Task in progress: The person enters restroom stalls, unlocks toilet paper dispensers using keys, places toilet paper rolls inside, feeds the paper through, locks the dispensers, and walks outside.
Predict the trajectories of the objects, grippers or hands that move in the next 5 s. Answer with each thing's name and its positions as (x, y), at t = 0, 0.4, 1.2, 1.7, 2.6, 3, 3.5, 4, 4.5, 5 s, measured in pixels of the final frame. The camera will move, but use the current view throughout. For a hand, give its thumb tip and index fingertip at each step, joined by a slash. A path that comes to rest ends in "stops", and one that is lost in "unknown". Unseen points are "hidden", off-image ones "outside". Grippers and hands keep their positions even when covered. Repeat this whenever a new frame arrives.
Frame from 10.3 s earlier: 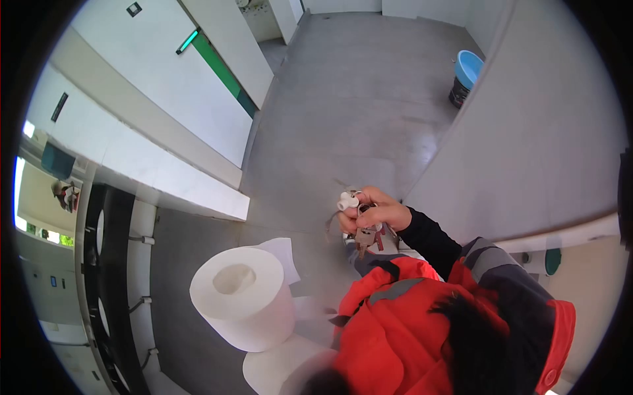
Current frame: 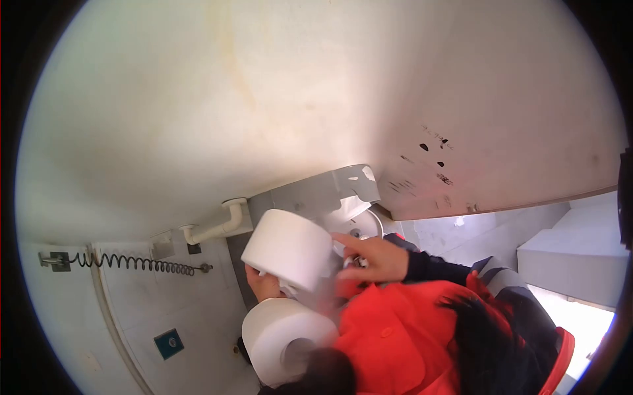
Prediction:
white toilet paper roll with loose tail: (288, 249) (290, 208) stops
white toilet paper roll: (288, 341) (279, 309) (271, 317) (280, 346) (333, 374) (299, 373) (316, 353) (326, 342) (367, 303) (390, 251)
bunch of keys: (354, 263) (342, 241) (370, 236) (394, 264) (389, 288) (325, 209) (372, 232) (398, 260) (412, 275) (420, 283)
leftover piece of toilet paper: (351, 208) (351, 208) (353, 213) (373, 241) (336, 275) (290, 217) (304, 215) (304, 215) (304, 215) (369, 210)
left hand: (277, 255)/(260, 247) (271, 217)/(256, 214) (253, 225)/(246, 218) (264, 257)/(256, 245) (331, 283)/(310, 262) (267, 277)/(260, 264) (321, 258)/(321, 247) (341, 254)/(346, 247) (380, 257)/(380, 252) (354, 216)/(353, 207)
right hand: (344, 272)/(333, 235) (321, 207)/(327, 208) (358, 222)/(358, 225) (382, 245)/(390, 255) (369, 245)/(381, 259) (308, 168)/(315, 175) (361, 201)/(353, 202) (374, 240)/(366, 236) (405, 303)/(408, 292) (411, 260)/(410, 270)

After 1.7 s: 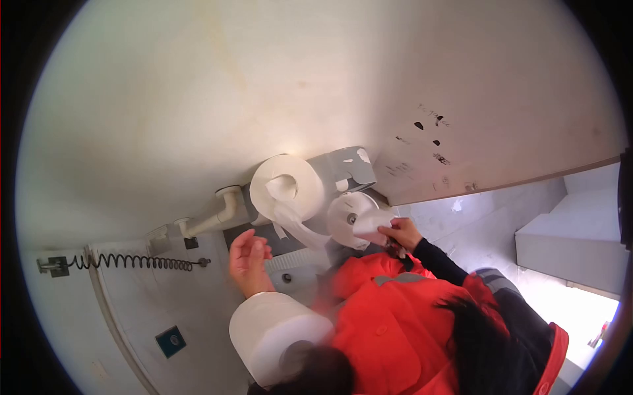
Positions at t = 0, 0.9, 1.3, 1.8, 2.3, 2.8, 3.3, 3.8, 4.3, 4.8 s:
white toilet paper roll: (280, 338) (337, 365) (301, 365) (318, 343) (328, 331) (368, 288) (390, 235) (372, 226) (351, 207) (395, 235)
bunch of keys: (395, 247) (393, 270) (321, 190) (371, 212) (400, 240) (413, 257) (421, 267) (408, 257) (370, 244) (416, 274)
leftover piece of toilet paper: (372, 224) (335, 258) (284, 199) (299, 196) (299, 196) (299, 196) (366, 191) (276, 187) (288, 183) (287, 202)
left hand: (258, 243)/(250, 231) (330, 267)/(307, 246) (262, 263)/(254, 250) (318, 241)/(318, 229) (340, 236)/(344, 229) (380, 240)/(380, 235) (350, 200)/(349, 190) (243, 196)/(240, 165) (317, 211)/(312, 186) (391, 246)/(370, 224)
right hand: (381, 228)/(390, 238) (369, 223)/(383, 238) (301, 147)/(309, 153) (358, 180)/(350, 181) (373, 220)/(364, 216) (409, 287)/(411, 275) (412, 243)/(410, 254) (393, 235)/(395, 246) (359, 219)/(360, 233) (410, 248)/(404, 263)

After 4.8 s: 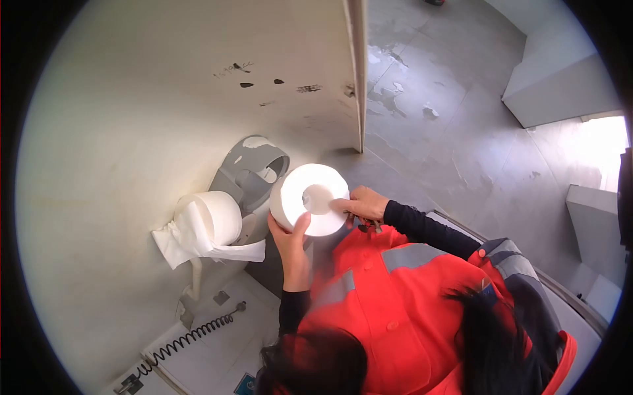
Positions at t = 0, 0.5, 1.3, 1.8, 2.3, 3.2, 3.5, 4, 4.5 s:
white toilet paper roll: (310, 199) (339, 203) (329, 205) (324, 206) (322, 208) (324, 213) (321, 212) (324, 214) (301, 204)
bunch of keys: (367, 224) (380, 202) (388, 215) (399, 233) (391, 229) (391, 239) (391, 242) (410, 194) (389, 233)
left hand: (306, 216)/(280, 205) (337, 228)/(293, 205) unknown
right hand: (334, 203)/(349, 219) (366, 201)/(370, 192) (372, 216)/(373, 214) (375, 205)/(375, 206) (374, 205)/(371, 206) (366, 214)/(364, 207) (380, 205)/(377, 204) (365, 211)/(363, 206) (369, 203)/(373, 209)

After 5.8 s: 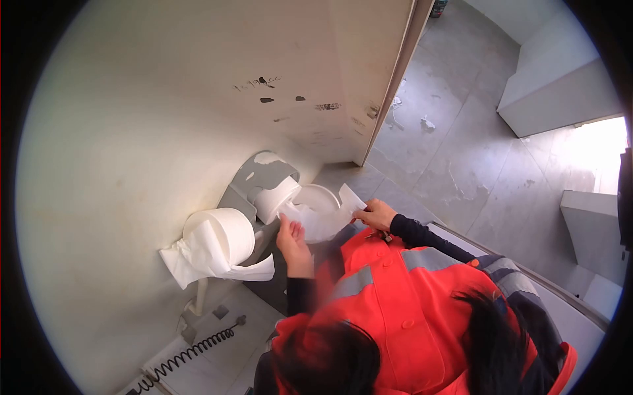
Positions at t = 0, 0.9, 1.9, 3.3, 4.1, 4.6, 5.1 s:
bunch of keys: (382, 235) hidden hidden hidden hidden hidden (389, 215)
left hand: (280, 216)/(288, 219) (260, 209)/(271, 199) (311, 204)/(311, 193) (356, 218)/(351, 210) (357, 233)/(353, 223) (356, 215)/(351, 219) (358, 228)/(353, 228)
right hand: (357, 215)/(357, 220) (353, 219)/(363, 222) (354, 223)/(362, 222) (377, 206)/(371, 203) (370, 225)/(374, 220) (377, 219)/(380, 218) (373, 224)/(367, 209)

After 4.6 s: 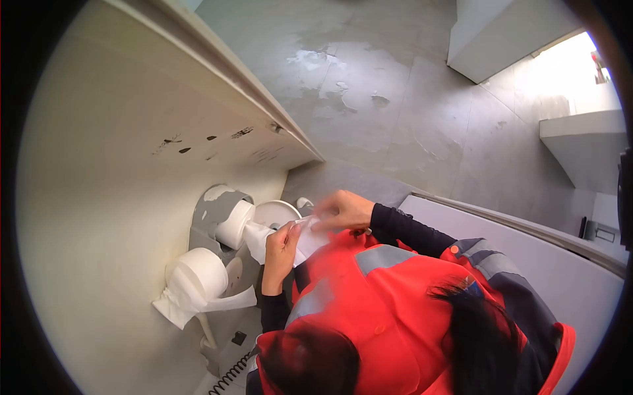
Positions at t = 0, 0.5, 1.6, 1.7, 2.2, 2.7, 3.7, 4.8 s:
bunch of keys: hidden (329, 217) hidden hidden hidden hidden (337, 232) (310, 239)
left hand: (299, 226)/(299, 229) (305, 238)/(305, 237) (317, 238)/(318, 236) (316, 241)/(318, 235) (314, 230)/(319, 235) (309, 224)/(310, 231) (274, 251)/(274, 252) (261, 234)/(260, 228)
right hand: (319, 225)/(326, 221) (315, 231)/(308, 218) (324, 233)/(322, 228) (328, 231)/(326, 228) (332, 223)/(329, 219) (319, 224)/(315, 223) (311, 231)/(317, 225) (286, 228)/(283, 226)

